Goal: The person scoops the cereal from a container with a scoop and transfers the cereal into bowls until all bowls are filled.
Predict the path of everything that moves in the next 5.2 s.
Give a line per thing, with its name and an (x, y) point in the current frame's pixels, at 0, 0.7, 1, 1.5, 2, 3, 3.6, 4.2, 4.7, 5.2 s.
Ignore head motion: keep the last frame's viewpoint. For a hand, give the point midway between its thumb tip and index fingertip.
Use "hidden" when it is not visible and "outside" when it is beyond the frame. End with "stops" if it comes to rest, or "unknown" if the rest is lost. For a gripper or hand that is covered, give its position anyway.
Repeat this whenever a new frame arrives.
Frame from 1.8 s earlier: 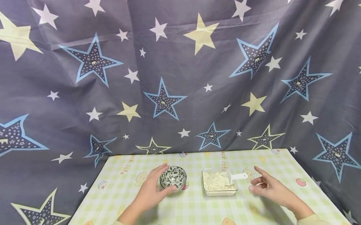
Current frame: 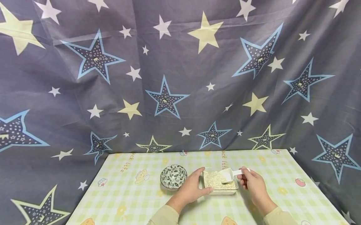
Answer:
white plastic scoop: (230, 174) (231, 174) (231, 174) (229, 173) (230, 168) (230, 167) (228, 165) (223, 165) (217, 165) (205, 163)
left hand: (203, 177) (204, 177) (203, 176) (204, 177) (204, 176) (164, 171) (161, 173) (164, 176) stops
right hand: (235, 167) (239, 169) (241, 169) (241, 168) (242, 169) (242, 165) (240, 163) (235, 163) (229, 161) (217, 159)

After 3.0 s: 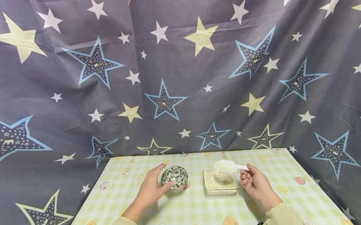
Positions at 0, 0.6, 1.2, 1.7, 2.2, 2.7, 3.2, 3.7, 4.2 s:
white plastic scoop: (229, 166) (227, 165) (222, 165) (216, 165) (205, 163) (195, 165) (188, 169) stops
right hand: (241, 164) (239, 163) (234, 162) (228, 160) (216, 159) (205, 160) (196, 162) (192, 162) (188, 163)

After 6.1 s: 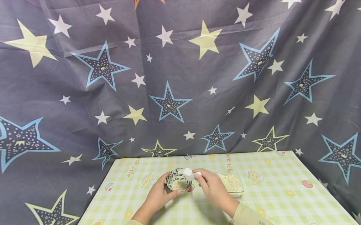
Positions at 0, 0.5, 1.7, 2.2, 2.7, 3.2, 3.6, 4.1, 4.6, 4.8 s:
white plastic scoop: (189, 173) (194, 169) (204, 168) (211, 169) (221, 169) (232, 171) (235, 171) (238, 171) (240, 174) (239, 175)
left hand: (170, 180) (170, 180) (171, 180) (177, 179) (186, 179) (198, 179) (206, 181) (207, 180) (208, 179) (209, 178)
right hand: (189, 172) (204, 163) (216, 166) (224, 165) (234, 167) (243, 169) (247, 169) (248, 168) (247, 166) (243, 167)

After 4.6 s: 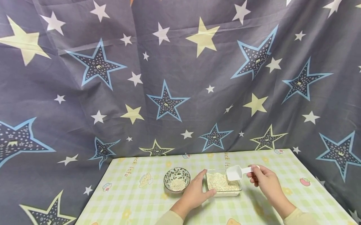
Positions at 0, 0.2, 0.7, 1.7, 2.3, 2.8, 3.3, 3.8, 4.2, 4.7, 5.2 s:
white plastic scoop: (237, 173) (237, 174) (234, 176) (232, 178) (232, 178) (233, 176) (233, 176) (233, 172) (231, 170) (231, 168) (230, 166)
right hand: (245, 165) (240, 166) (235, 168) (237, 171) (239, 171) (240, 171) (242, 171) (244, 169) (242, 170) (243, 167) (241, 165)

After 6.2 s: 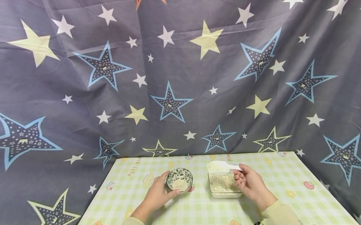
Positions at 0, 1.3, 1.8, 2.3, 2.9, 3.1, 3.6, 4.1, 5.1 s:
white plastic scoop: (222, 167) (198, 168) (194, 169) (191, 171) stops
right hand: (233, 164) (209, 164) (204, 165) (200, 166) (198, 166) (197, 166) (196, 167) stops

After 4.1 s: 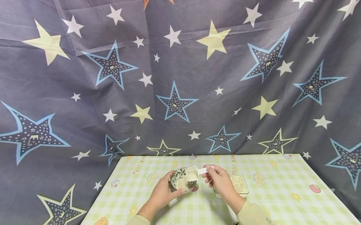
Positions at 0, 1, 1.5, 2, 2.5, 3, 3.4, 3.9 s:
white plastic scoop: (195, 173) (195, 173) (194, 172) (192, 173) (191, 173) (196, 172) (201, 169) (212, 167)
right hand: (200, 166) (198, 167) (196, 170) (193, 175) (191, 178) (198, 172) (210, 165) (223, 163)

